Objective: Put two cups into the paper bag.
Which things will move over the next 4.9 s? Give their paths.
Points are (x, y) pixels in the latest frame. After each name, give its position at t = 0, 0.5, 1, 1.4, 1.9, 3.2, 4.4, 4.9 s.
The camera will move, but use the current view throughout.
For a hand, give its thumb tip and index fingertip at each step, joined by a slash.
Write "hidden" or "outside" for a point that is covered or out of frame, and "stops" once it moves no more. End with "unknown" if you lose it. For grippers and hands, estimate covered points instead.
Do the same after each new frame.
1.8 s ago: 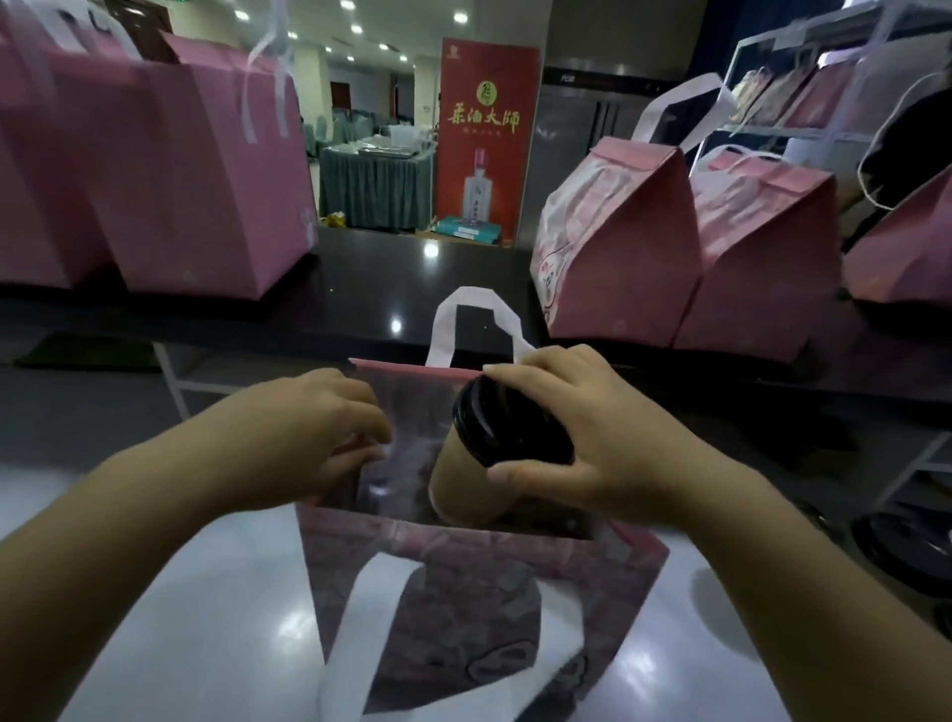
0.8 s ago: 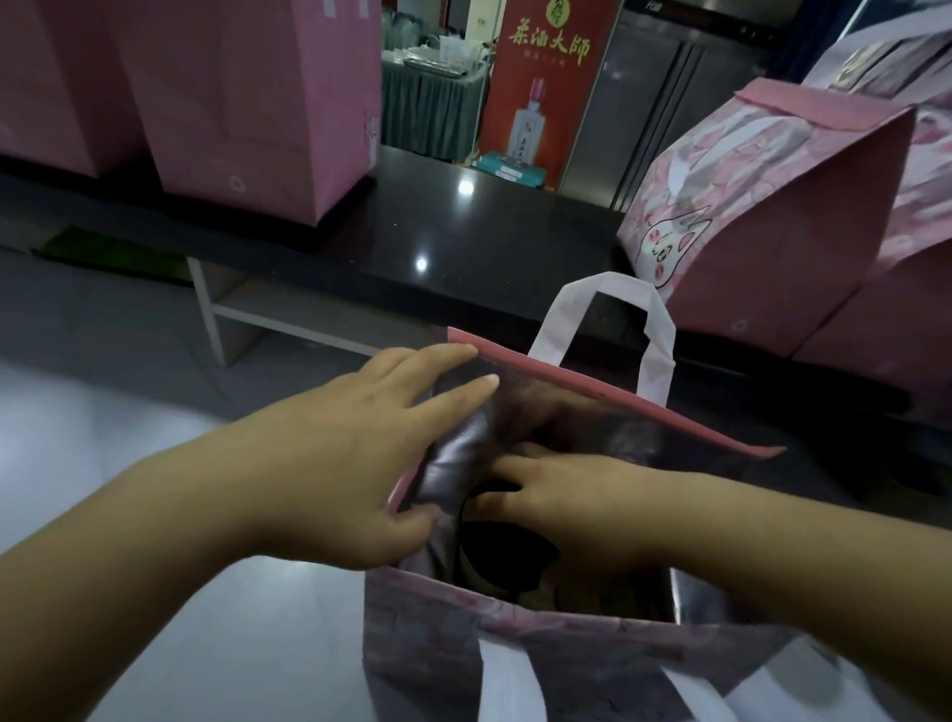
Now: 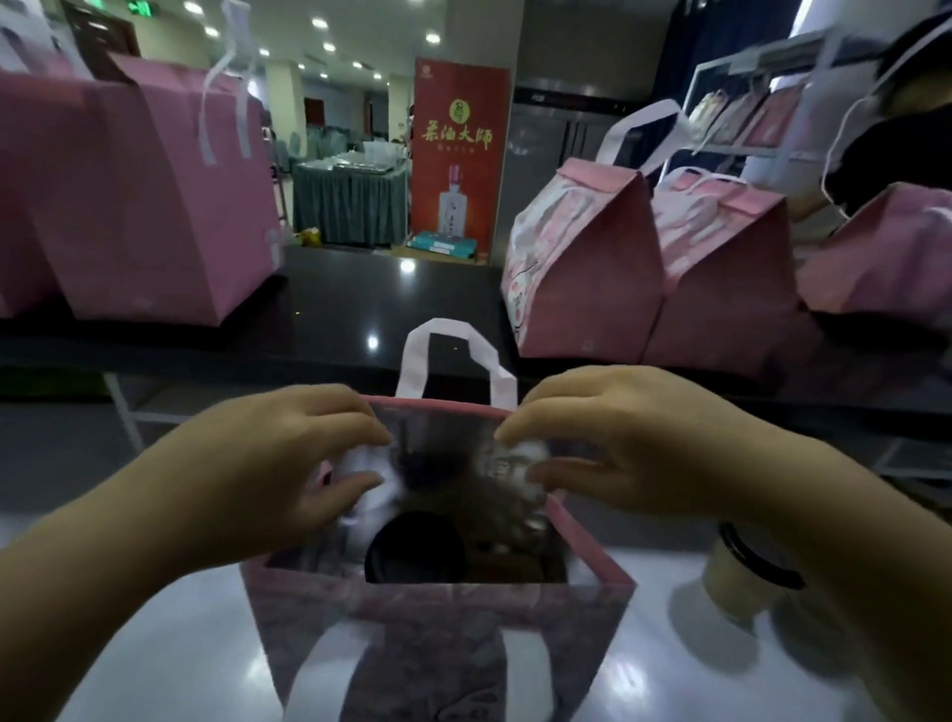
pink cat-print bag with white handles: (439, 588) (439, 588) (439, 588) (439, 588) (439, 588) (462, 615) (466, 596) (440, 562)
paper cup with black lid: (751, 570) (810, 580) (780, 583) (841, 506) (613, 483) (487, 579) (474, 550) hidden
left hand: (376, 502)/(396, 455) (715, 549)/(704, 512) (751, 563)/(737, 524) (661, 535)/(635, 511) (413, 518)/(440, 453) (350, 642)/(395, 435) (356, 556)/(398, 440) (787, 698)/(715, 572)
right hand: (526, 473)/(496, 435) (772, 557)/(745, 496) (770, 581)/(730, 520) (798, 512)/(782, 419) (568, 464)/(548, 336) (502, 590)/(457, 505) (470, 543)/(438, 489) (789, 611)/(744, 512)

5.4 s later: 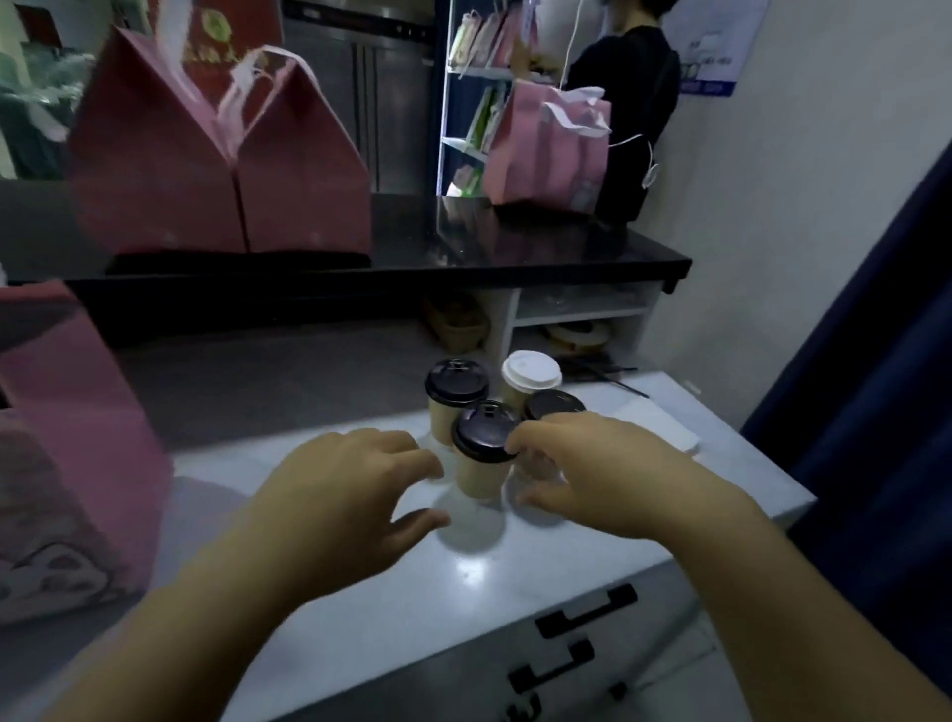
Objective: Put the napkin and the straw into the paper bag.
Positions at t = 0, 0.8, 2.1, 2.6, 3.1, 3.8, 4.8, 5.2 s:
white paper napkin: (654, 424) (663, 417) (664, 437) (663, 462) (669, 455) (640, 443) (647, 416) (636, 354)
wrapped black straws: hidden (607, 380) (607, 380) (607, 380) (607, 380) (600, 384) (600, 364) (593, 302)
left hand: (463, 515)/(458, 464) (679, 437)/(679, 426) (657, 425)/(638, 407) (642, 428)/(656, 421) (652, 418)/(658, 414) (633, 411)/(606, 387) (636, 388)/(635, 391) (639, 324)/(629, 324)
right hand: (514, 490)/(508, 452) (689, 440)/(689, 424) (683, 408)/(685, 409) (676, 415)/(673, 411) (675, 412)/(685, 412) (628, 389)/(627, 391) (643, 369)/(640, 369) (644, 324)/(643, 322)

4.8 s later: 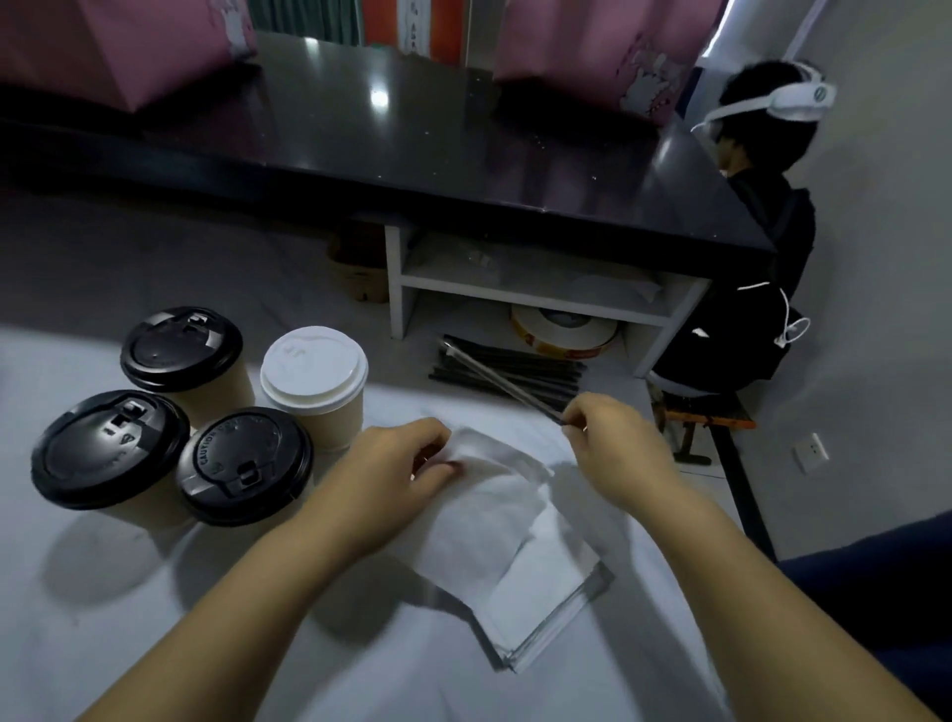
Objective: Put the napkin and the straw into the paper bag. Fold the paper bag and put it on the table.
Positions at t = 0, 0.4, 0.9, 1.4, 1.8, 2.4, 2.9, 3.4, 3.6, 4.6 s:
white paper napkin: (469, 514) (327, 420) outside outside outside outside outside outside outside hidden
wrapped black straws: (509, 383) (403, 279) outside outside outside hidden hidden outside outside hidden
left hand: (459, 460)/(438, 466) (292, 364)/(291, 354) outside unknown
right hand: (570, 419)/(566, 418) (479, 353)/(481, 349) outside outside outside outside outside outside outside outside

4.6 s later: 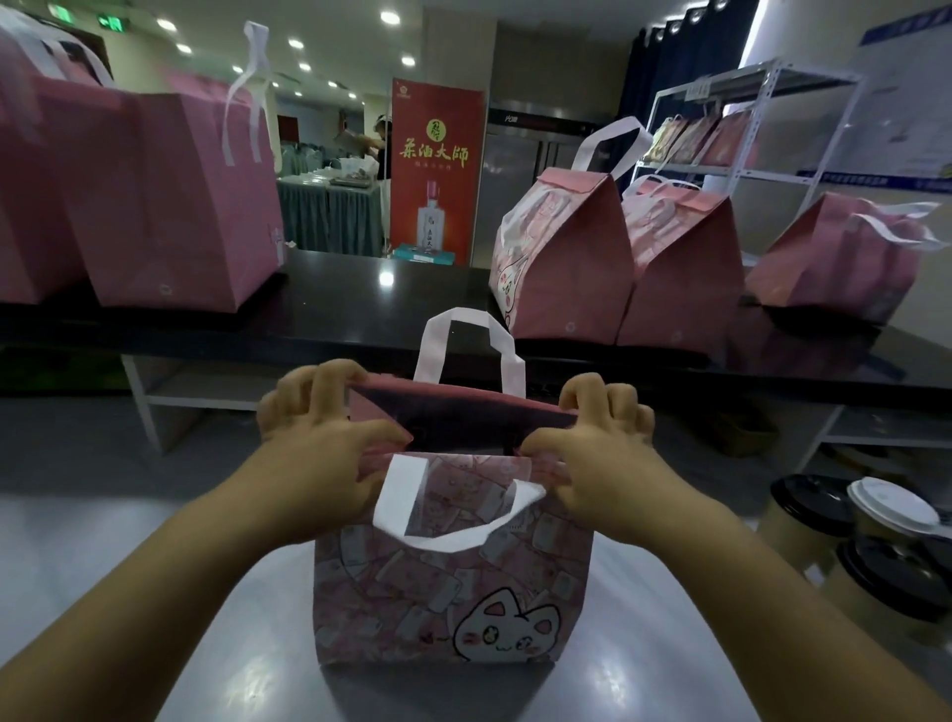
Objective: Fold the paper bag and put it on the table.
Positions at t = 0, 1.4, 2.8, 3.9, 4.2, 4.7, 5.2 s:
pink cat-print bag with white handles: (454, 529) (456, 557) (452, 565) (434, 560) (420, 450) (443, 265) (426, 282)
left hand: (407, 478)/(412, 437) (366, 528)/(387, 487) (391, 464)/(395, 449) (300, 464)/(342, 428) (284, 335)/(289, 289) (392, 187)/(397, 189) (390, 285)/(377, 230)
right hand: (541, 470)/(513, 442) (553, 492)/(539, 472) (505, 462)/(509, 458) (558, 460)/(538, 452) (547, 325)/(537, 309) (521, 117)/(511, 129) (447, 216)/(456, 185)

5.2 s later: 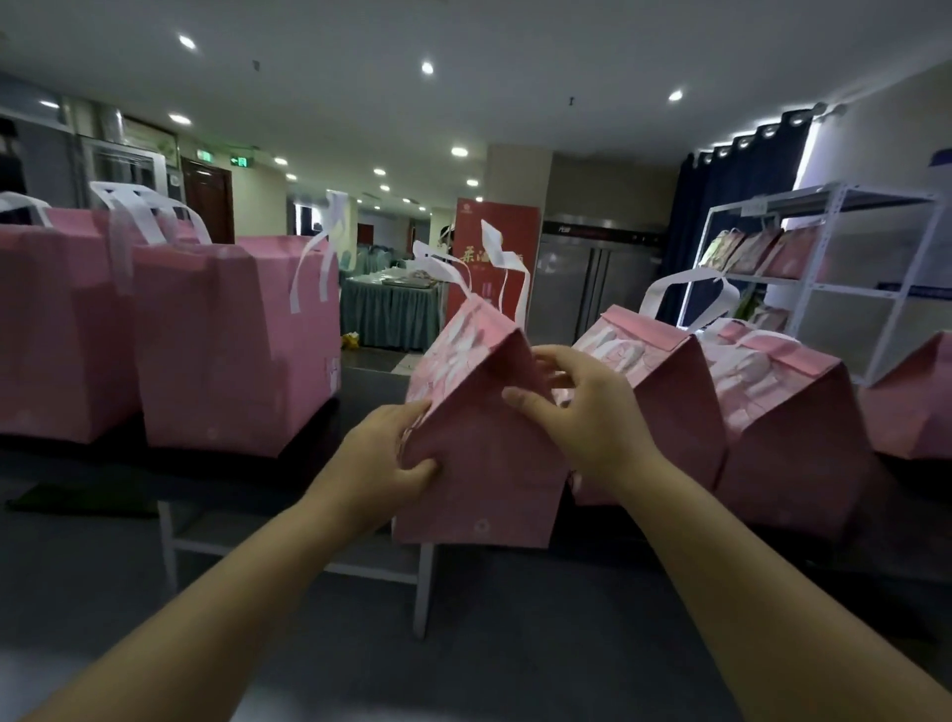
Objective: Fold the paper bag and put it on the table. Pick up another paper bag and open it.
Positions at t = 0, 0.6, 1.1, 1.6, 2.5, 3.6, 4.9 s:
pink cat-print bag with white handles: (479, 432) (496, 411) (501, 405) (502, 391) stops
pink cat-print bag with white handles: (238, 342) (238, 342) (238, 342) (238, 342) (254, 356) outside outside
left hand: (438, 458)/(430, 392) (461, 418)/(453, 374) (434, 408)/(422, 384) (179, 347)/(174, 321) (154, 267)/(171, 216) outside (199, 694)/(233, 635)
right hand: (507, 392)/(519, 355) (532, 409)/(540, 386) (514, 337)/(528, 324) (261, 321)/(278, 290) (256, 258)/(246, 223) outside outside

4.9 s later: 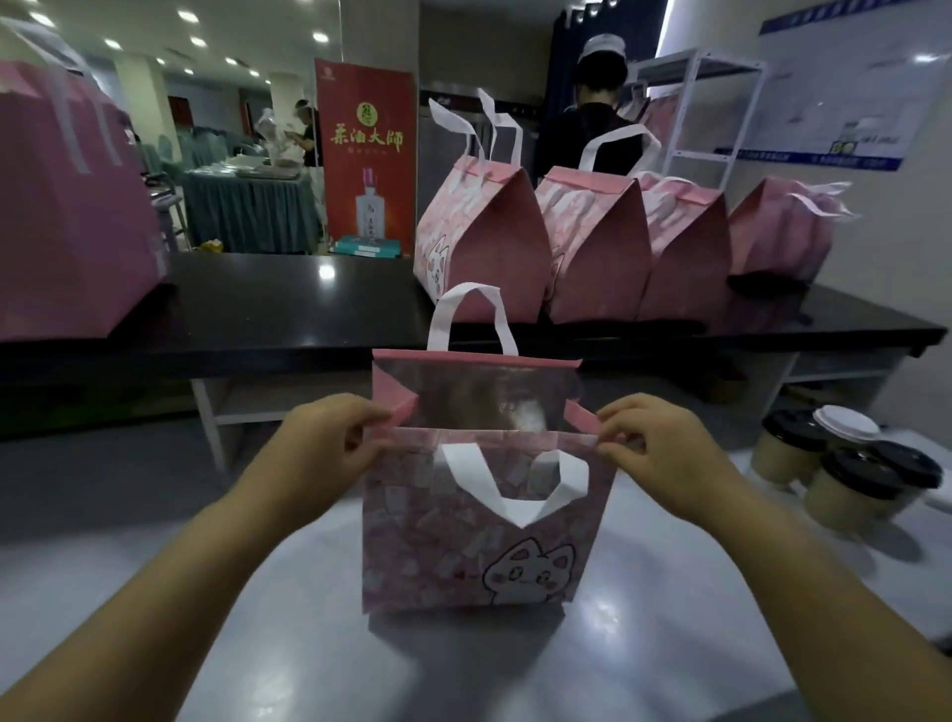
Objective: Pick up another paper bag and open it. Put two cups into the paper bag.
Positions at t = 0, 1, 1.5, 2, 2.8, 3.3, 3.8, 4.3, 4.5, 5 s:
pink cat-print bag with white handles: (479, 491) (417, 496) (417, 496) (417, 496) (409, 520) (467, 534) (488, 533) (508, 544) (510, 554) (499, 550)
paper cup with black lid: (851, 491) (894, 485) (907, 483) (896, 481) (768, 314) (580, 397) (550, 448) (485, 484) (480, 494) (490, 469)
left hand: (390, 442)/(395, 409) (851, 419)/(800, 388) (823, 478)/(798, 457) (813, 477)/(788, 461) (564, 379)/(563, 372) (445, 417)/(452, 398) (449, 473)/(447, 443) (449, 464)/(455, 370) (450, 460)/(452, 362) (443, 426)/(450, 379)
right hand: (601, 445)/(596, 445) (814, 461)/(796, 439) (883, 481)/(878, 448) (867, 475)/(850, 446) (733, 313)/(689, 254) (565, 423)/(519, 349) (551, 473)/(482, 426) (498, 494)/(434, 462) (496, 500)/(431, 474) (506, 465)/(450, 453)

